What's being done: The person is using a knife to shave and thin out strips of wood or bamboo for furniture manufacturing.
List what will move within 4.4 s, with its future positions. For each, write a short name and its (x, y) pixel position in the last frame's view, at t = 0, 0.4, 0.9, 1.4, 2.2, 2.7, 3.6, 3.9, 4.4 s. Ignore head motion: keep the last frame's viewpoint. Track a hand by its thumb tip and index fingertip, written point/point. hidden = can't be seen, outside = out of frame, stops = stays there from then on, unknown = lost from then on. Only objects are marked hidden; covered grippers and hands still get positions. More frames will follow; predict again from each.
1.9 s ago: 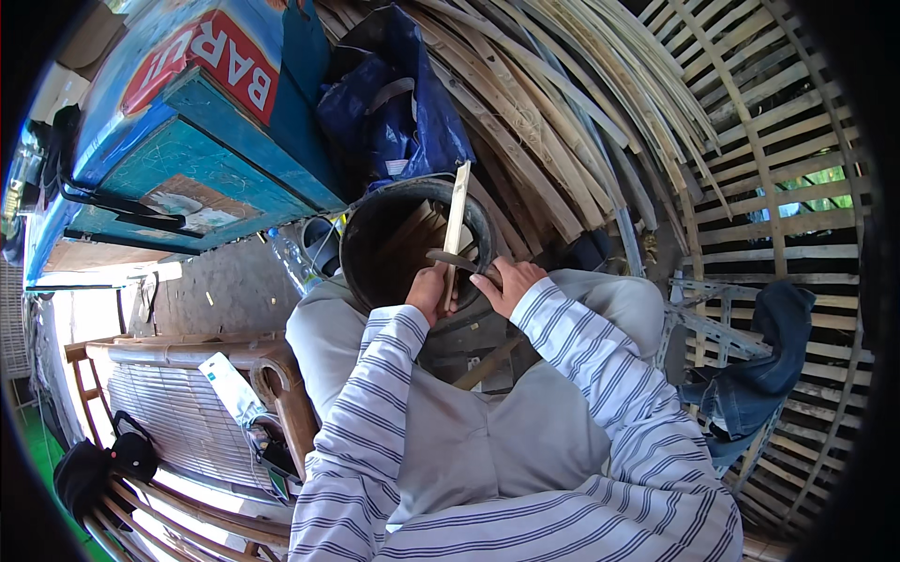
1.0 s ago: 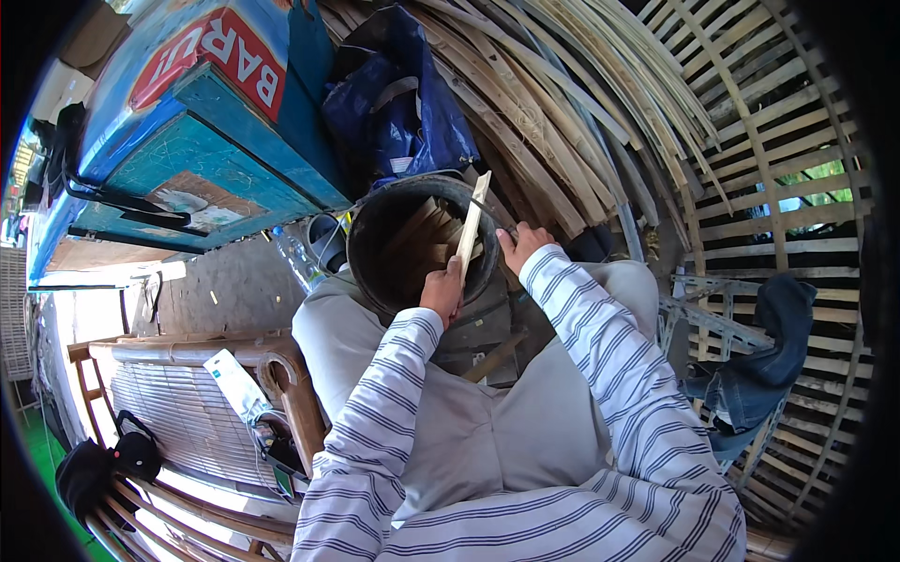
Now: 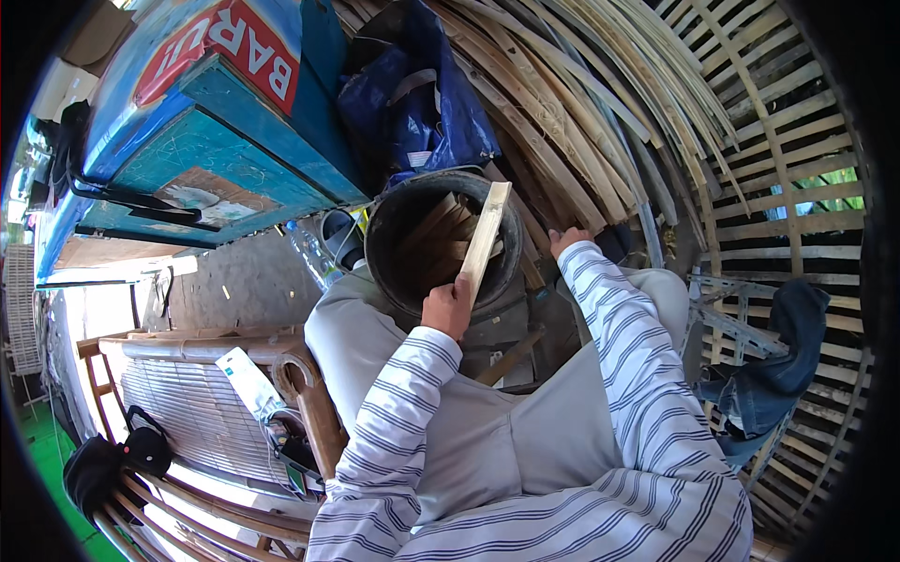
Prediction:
short flat bamboo strip: (482, 244) (469, 231) (476, 228) (479, 230) (475, 220) (474, 228) (485, 233) stops
curved knife with wooden handle: (550, 229) (514, 217) (497, 239) (505, 223) (505, 208) (495, 233) (518, 212) stops
left hand: (466, 272)/(467, 302) (452, 253)/(446, 271) (465, 253)/(457, 272) (467, 256)/(459, 273) (467, 247)/(462, 263) (463, 252)/(459, 270) (463, 261)/(459, 280) stops
right hand: (550, 231)/(567, 234) (511, 226)/(534, 229) (495, 249)/(518, 244) (504, 231)/(524, 230) (500, 212)/(520, 211) (503, 237)/(524, 232) (509, 229)/(531, 226) stops

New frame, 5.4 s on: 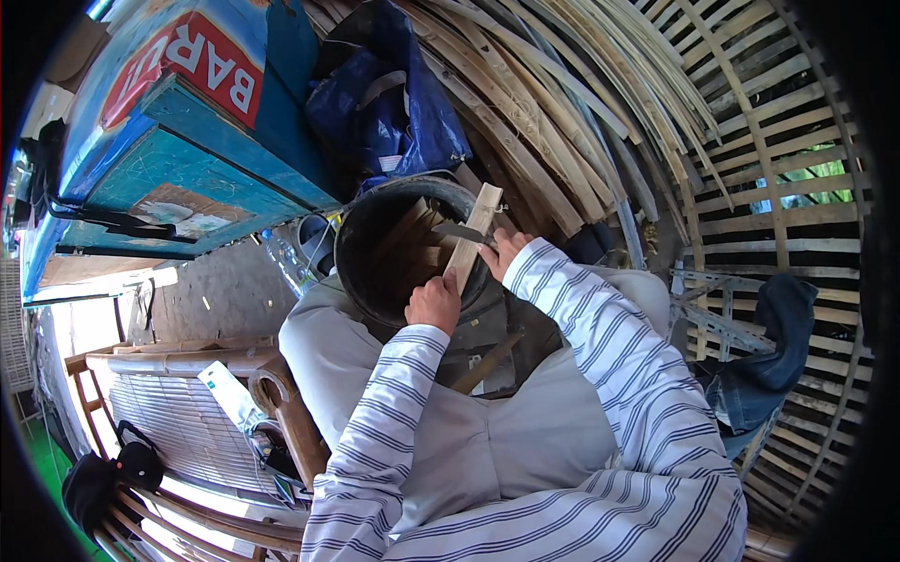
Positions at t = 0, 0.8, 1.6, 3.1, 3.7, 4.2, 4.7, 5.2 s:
curved knife with wooden handle: (481, 239) (492, 230) (472, 246) (479, 247) (503, 216) (504, 215) (506, 216) (481, 244)
right hand: (479, 252)/(500, 244) (488, 246)/(511, 240) (479, 257)/(500, 250) (490, 251)/(512, 247) (493, 234)/(515, 229) stops

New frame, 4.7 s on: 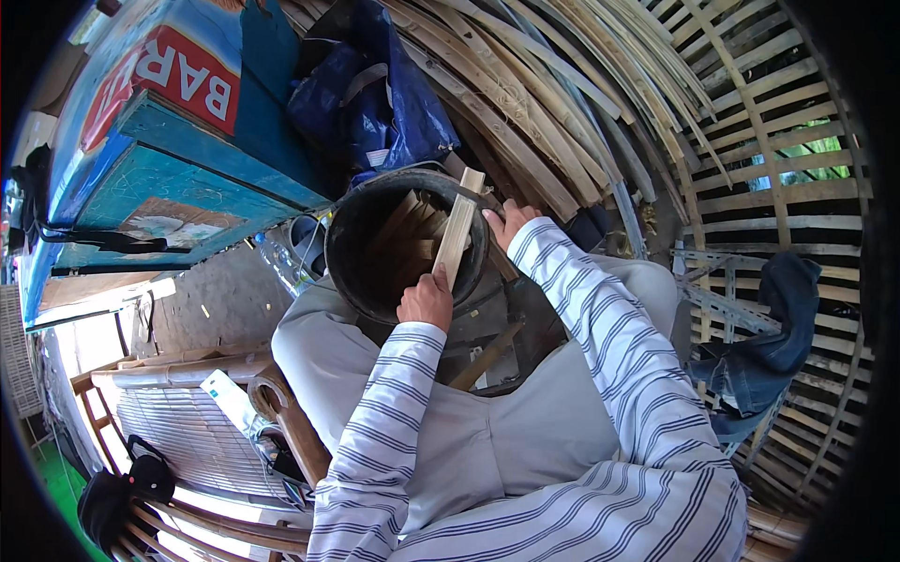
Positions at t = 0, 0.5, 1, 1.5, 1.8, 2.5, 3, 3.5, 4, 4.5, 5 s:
curved knife with wooden handle: (491, 205) (468, 235) (473, 228) (487, 209) (487, 208) (466, 228) (487, 210) (472, 223) (485, 209) (466, 227) (489, 197)
right hand: (479, 223)/(502, 220) (481, 229)/(505, 224) (479, 237)/(503, 230) (487, 219)/(510, 212) (484, 216)/(507, 213) (475, 247)/(493, 231) (486, 226)/(506, 216) (479, 231)/(502, 226) (495, 230)/(508, 208) (487, 240)/(499, 225) (491, 217)/(511, 211)

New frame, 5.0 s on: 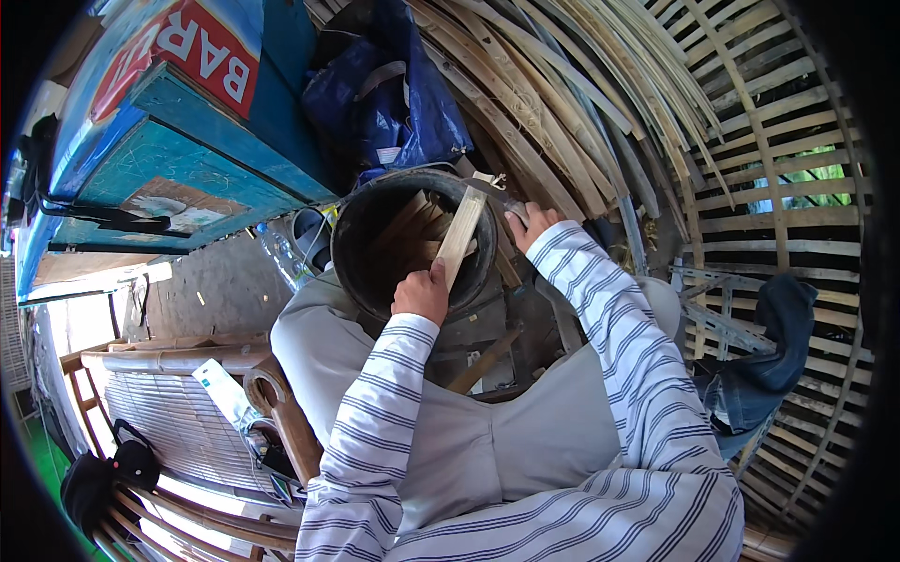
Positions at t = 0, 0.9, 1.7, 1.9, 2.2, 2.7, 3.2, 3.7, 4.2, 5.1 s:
short flat bamboo strip: (458, 233) (463, 238) (454, 235) (465, 252) (471, 238) (476, 242) (473, 247) (472, 245) (466, 243) (456, 227)
curved knife with wooden handle: (508, 202) (520, 199) (523, 205) (526, 244) (487, 230) (500, 228) (496, 231) (506, 230) (483, 243) (469, 236)
left hand: (438, 256)/(430, 280) (440, 260)/(431, 281) (440, 266)/(424, 282) (461, 284)/(446, 284) (466, 274)/(463, 290) (470, 276)/(462, 298) (465, 283)/(454, 308) (460, 282)/(448, 296) (456, 279)/(447, 294) (457, 259)/(459, 284)
right hand: (508, 222)/(527, 218) (509, 224)/(531, 222) (524, 214)/(535, 239) (522, 256)/(541, 262) (489, 255)/(515, 242) (498, 250)/(525, 245) (502, 248)/(528, 247) (507, 244)/(533, 243) (499, 251)/(525, 243) (477, 250)/(501, 244)

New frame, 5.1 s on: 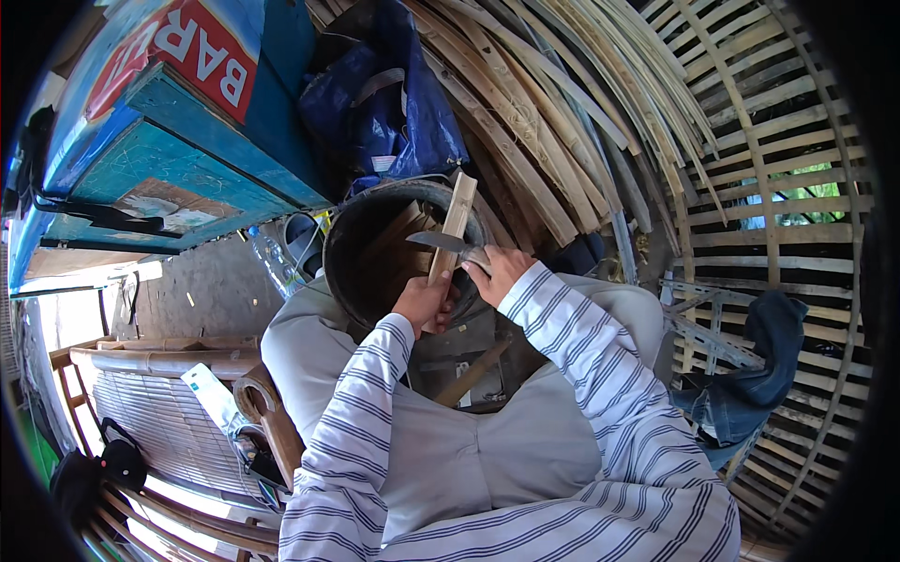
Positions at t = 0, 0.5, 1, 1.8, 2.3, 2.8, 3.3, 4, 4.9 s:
short flat bamboo strip: (450, 239) (453, 247) (458, 250) (453, 262) (476, 237) (486, 241) (460, 263) (471, 259) (459, 247)
curved knife with wooden handle: (463, 249) (485, 222) (503, 208) (518, 212) (515, 224) (506, 215) (480, 235) (497, 217) (495, 217)
left hand: (450, 271)/(451, 296) (452, 281)/(446, 303) (458, 283)/(451, 305) (451, 288)/(450, 307) (472, 265)/(480, 278) (424, 259)/(415, 250) (427, 230)/(400, 213) (426, 255)/(416, 218) (487, 292)/(463, 275)
right hand: (470, 263)/(494, 257) (484, 247)/(506, 241) (506, 223)/(528, 227) (513, 217)/(530, 240) (486, 258)/(499, 253) (486, 260)/(507, 232) (471, 283)/(494, 244) (471, 267)/(484, 248) (455, 232)/(444, 228)

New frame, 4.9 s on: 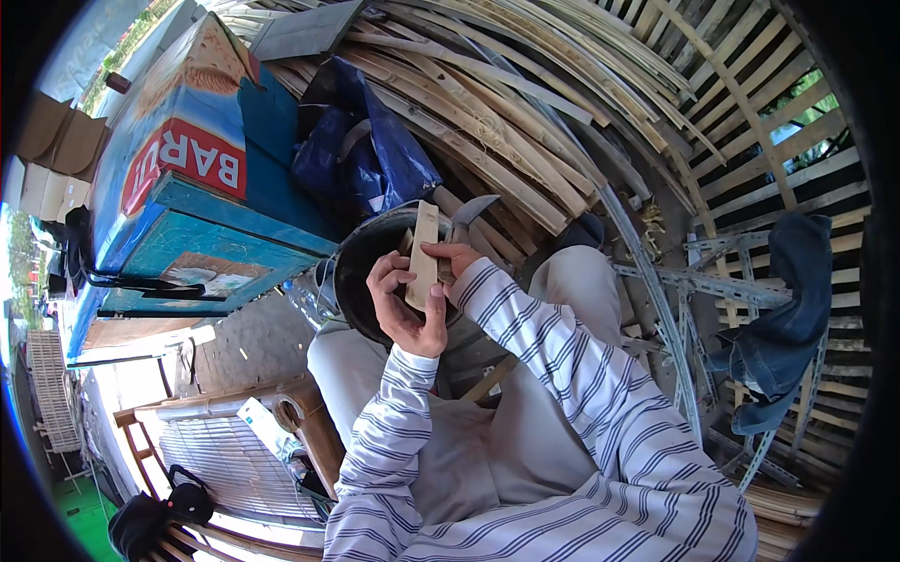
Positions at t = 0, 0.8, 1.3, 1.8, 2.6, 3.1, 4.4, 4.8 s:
short flat bamboo strip: (423, 256) (393, 213) (384, 198) (374, 205) (380, 200) (382, 201) (356, 210) (369, 206)
curved knife with wooden handle: (463, 223) (450, 208) (441, 215) (435, 218) (409, 224) (407, 217) (385, 219) (411, 223)
left hand: (435, 284)/(414, 274) (351, 199)/(346, 209) (351, 162)/(359, 156) (342, 176)/(332, 179) (359, 182)/(351, 183) (356, 184)/(350, 185) (344, 195)/(336, 200) (351, 194)/(343, 198)
right hand: (429, 245)/(423, 244) (441, 228)/(455, 243) (437, 230)/(454, 233) (431, 233)/(446, 229) (410, 237)/(423, 226) (408, 230)/(421, 227) (397, 235)/(415, 225) (410, 240)/(426, 230)

